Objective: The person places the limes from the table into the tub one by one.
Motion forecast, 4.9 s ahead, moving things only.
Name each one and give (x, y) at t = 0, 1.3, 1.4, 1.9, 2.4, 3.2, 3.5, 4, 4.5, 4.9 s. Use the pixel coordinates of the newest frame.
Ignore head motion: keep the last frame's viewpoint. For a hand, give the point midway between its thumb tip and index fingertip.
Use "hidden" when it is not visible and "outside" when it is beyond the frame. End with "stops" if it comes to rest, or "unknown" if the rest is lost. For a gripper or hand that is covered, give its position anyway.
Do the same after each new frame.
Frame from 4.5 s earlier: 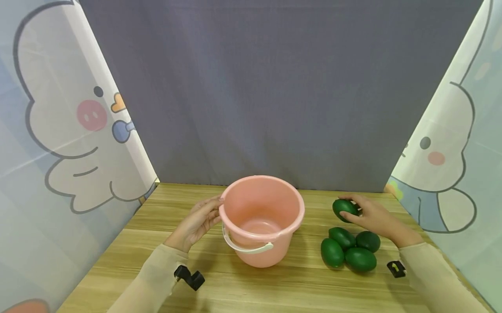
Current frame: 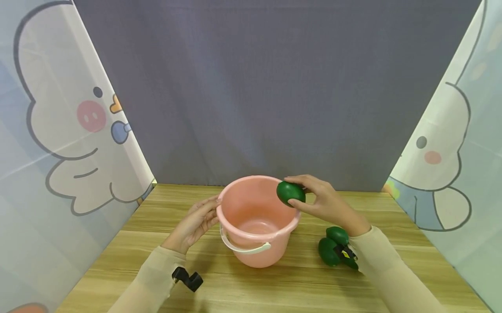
green lime: (291, 194) (285, 198) (285, 198) (255, 228) stops
right hand: (289, 197) (282, 200) (282, 200) (283, 201) (291, 201) (313, 206) (321, 209) (331, 216) (338, 224) (341, 229)

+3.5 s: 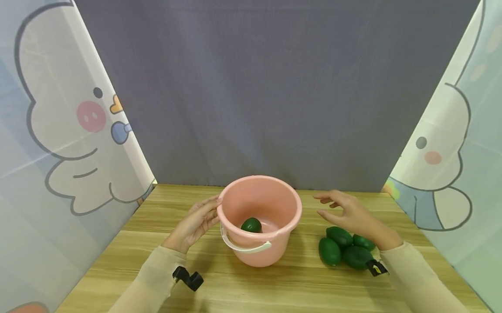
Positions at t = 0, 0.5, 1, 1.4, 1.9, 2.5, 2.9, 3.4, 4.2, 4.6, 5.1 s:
right hand: (319, 209) (329, 215) (337, 224) (339, 229) (341, 233) (340, 236) (338, 237) (338, 239) stops

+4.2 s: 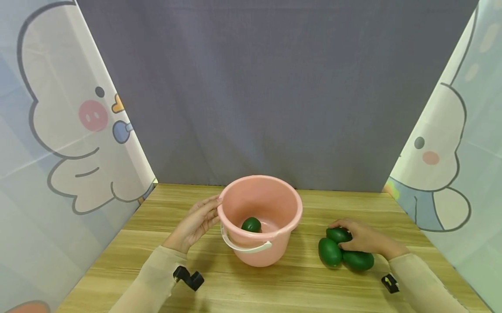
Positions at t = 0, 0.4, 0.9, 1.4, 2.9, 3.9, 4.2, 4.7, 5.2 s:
green lime: (339, 237) (339, 236) (339, 236) (340, 234) (341, 227) (339, 222) (338, 219) (336, 216) (334, 211)
right hand: (336, 242) (336, 241) (336, 241) (337, 237) (338, 231) (337, 226) (336, 223) (335, 219) (333, 214)

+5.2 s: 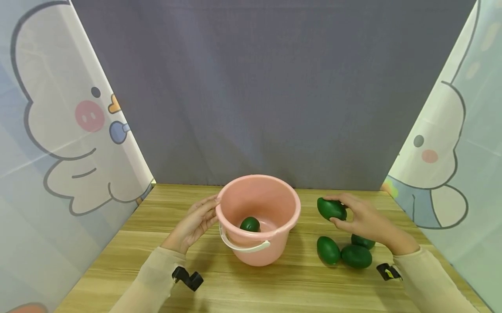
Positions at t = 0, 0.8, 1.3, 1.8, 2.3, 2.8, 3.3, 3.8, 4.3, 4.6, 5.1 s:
green lime: (332, 210) (328, 203) (322, 200) (316, 196) (309, 195) (302, 194) (294, 193) (288, 194) (285, 196) (283, 198) (280, 200)
right hand: (331, 213) (328, 206) (322, 203) (315, 199) (309, 198) (300, 197) (292, 197) (285, 197) (282, 199) (279, 202) (277, 204)

